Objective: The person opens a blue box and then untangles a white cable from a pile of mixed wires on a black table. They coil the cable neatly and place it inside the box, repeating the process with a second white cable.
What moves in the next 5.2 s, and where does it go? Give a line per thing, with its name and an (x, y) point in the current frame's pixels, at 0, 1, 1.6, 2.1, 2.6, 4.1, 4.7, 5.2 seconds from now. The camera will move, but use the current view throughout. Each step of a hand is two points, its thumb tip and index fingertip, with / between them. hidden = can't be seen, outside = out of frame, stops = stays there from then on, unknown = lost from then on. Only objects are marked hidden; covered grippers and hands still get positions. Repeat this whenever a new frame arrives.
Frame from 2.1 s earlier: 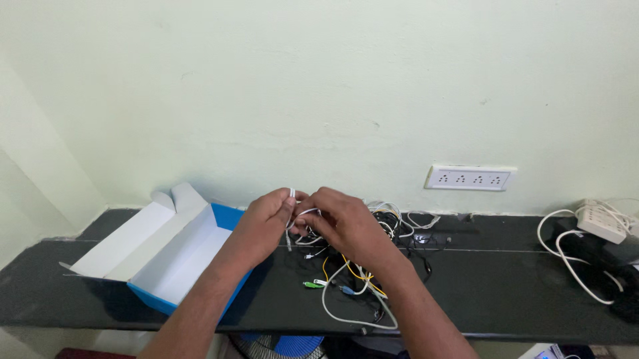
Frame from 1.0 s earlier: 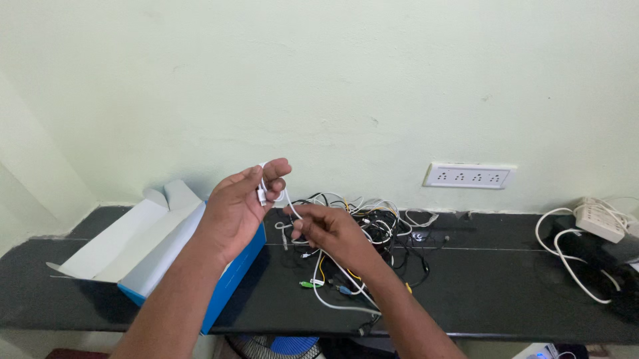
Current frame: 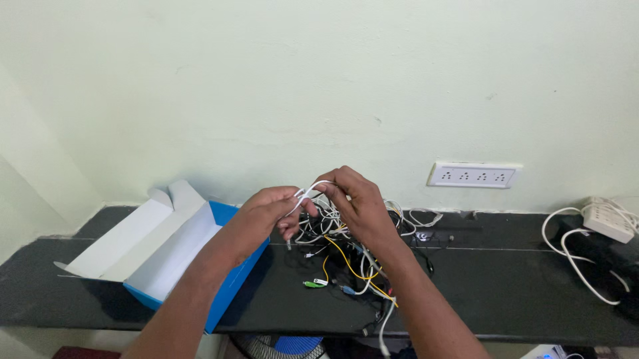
white USB cable: (304, 194) (285, 190) (318, 205) (299, 188) (307, 194) (299, 217) (304, 222) (304, 225)
left hand: (298, 195)/(314, 214) (287, 188)/(297, 186) (313, 191)/(330, 224) (298, 169)/(318, 168) (313, 197)/(324, 193) (279, 195)/(288, 213) (292, 201)/(306, 226) (301, 207)/(304, 211)
right hand: (321, 184)/(317, 185) (302, 225)/(301, 216) (341, 189)/(344, 184) (317, 231)/(311, 232) (319, 233)/(311, 216) (319, 223)/(307, 208) (309, 213)/(298, 205) (311, 210)/(301, 208)

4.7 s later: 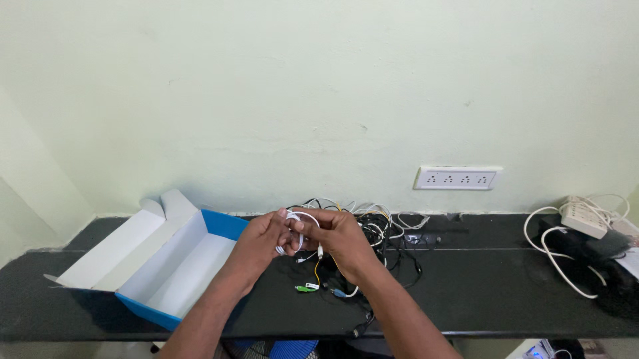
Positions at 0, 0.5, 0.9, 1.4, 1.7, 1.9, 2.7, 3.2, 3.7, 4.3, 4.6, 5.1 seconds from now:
white USB cable: (294, 230) (293, 233) (285, 224) (280, 224) (282, 222) (285, 222) (278, 223) (280, 226) (293, 232) (286, 231) (293, 233) (292, 238)
left hand: (282, 211)/(296, 234) (290, 216)/(293, 220) (282, 212)/(289, 206) (280, 207)/(282, 208) (282, 204)/(284, 206) (287, 207)/(287, 207) (277, 212)/(279, 206) (280, 216)/(282, 205) (288, 221)/(294, 211) (282, 218)/(284, 212) (295, 226)/(293, 210) (294, 220)/(290, 221)
right hand: (298, 222)/(287, 214) (300, 219)/(290, 217) (310, 207)/(295, 207) (300, 219)/(293, 222) (303, 211)/(291, 217) (294, 226)/(290, 212) (284, 233)/(300, 212) (295, 223)/(295, 232) (317, 213)/(308, 210) (306, 218)/(303, 201) (308, 213)/(311, 197) (295, 231)/(296, 218)

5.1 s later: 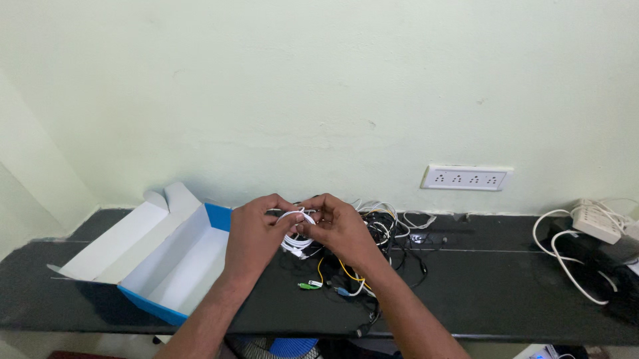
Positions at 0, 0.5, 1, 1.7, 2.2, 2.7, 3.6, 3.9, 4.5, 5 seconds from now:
white USB cable: (297, 231) (298, 229) (301, 228) (299, 232) (298, 229) (303, 224) (301, 208) (293, 202) (295, 201) (303, 208)
left hand: (299, 214)/(295, 214) (297, 213)/(301, 207) (291, 209)/(288, 211) (287, 218)/(299, 227) (288, 222)/(289, 223) (292, 219)/(294, 221) (284, 212)/(288, 208) (275, 209)/(277, 208) (286, 209)/(276, 198) (290, 215)/(294, 206)
right hand: (300, 224)/(302, 212) (304, 217)/(310, 202) (310, 216)/(295, 206) (308, 221)/(308, 214) (317, 234)/(311, 221) (324, 215)/(311, 215) (326, 216)/(314, 207) (320, 223)/(313, 219) (312, 221)/(309, 213) (322, 214)/(321, 220)

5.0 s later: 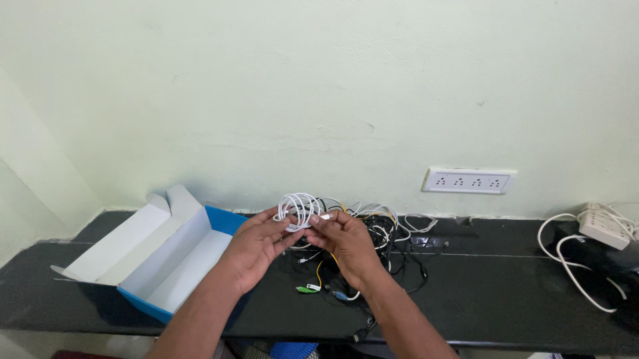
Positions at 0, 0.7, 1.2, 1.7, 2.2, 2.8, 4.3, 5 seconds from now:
white USB cable: (299, 211) (284, 207) (288, 210) (291, 217) (292, 212) (301, 216) (286, 216) (304, 221)
left hand: (285, 219)/(290, 209) (291, 216)/(279, 196) (284, 215)/(263, 210) (292, 226)/(290, 219) (284, 217)/(296, 214) (299, 229)/(299, 220) (279, 216)/(283, 215) (295, 223)/(306, 221)
right hand: (317, 218)/(317, 224) (307, 220)/(305, 208) (323, 222)/(323, 206) (312, 224)/(312, 220) (317, 221)/(312, 221) (311, 223)/(307, 219) (287, 222)/(286, 211) (309, 222)/(312, 217)

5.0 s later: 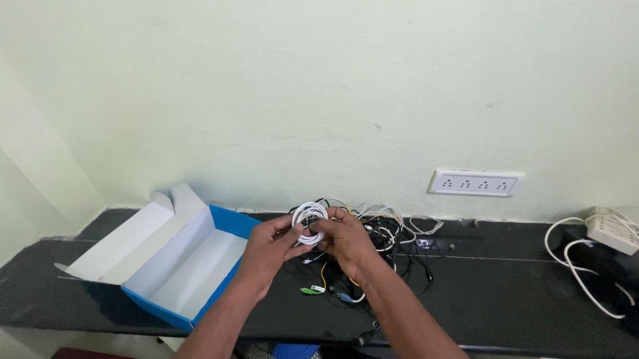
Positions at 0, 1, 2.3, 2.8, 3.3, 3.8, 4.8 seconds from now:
white USB cable: (310, 222) (304, 227) (279, 212) (230, 221) (204, 246) (185, 264) (170, 274)
left hand: (301, 225)/(311, 222) (295, 222)/(299, 220) (260, 222)/(260, 214) (211, 234)/(213, 232) (183, 258)/(188, 265) (159, 255)/(186, 277) (184, 271)/(190, 275)
right hand: (314, 224)/(317, 218) (310, 218)/(311, 204) (299, 206)/(290, 205) (249, 215)/(244, 212) (219, 236)/(215, 233) (199, 253)/(194, 251) (188, 270)/(186, 267)

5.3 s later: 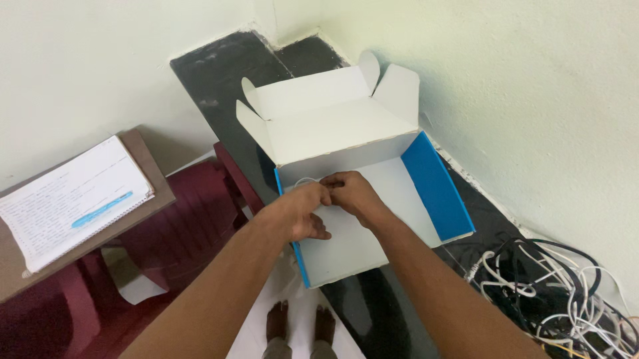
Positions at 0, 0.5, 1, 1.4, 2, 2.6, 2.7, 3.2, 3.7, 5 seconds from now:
thin white cable: hidden hidden hidden hidden hidden (559, 271) (559, 271) (557, 256) (585, 270) outside
left hand: (329, 200)/(310, 200) (329, 193)/(314, 189) (362, 177)/(325, 173) (419, 155)/(420, 164) (558, 221)/(565, 234) (538, 249)/(534, 251) (532, 248)/(528, 250) (556, 240)/(542, 245) (548, 245)/(551, 246) outside
right hand: (324, 193)/(322, 185) (323, 191)/(325, 180) (363, 157)/(361, 156) (481, 144)/(474, 138) outside (586, 276)/(574, 261) (585, 276)/(571, 262) (567, 276)/(565, 257) (619, 288)/(618, 275) outside

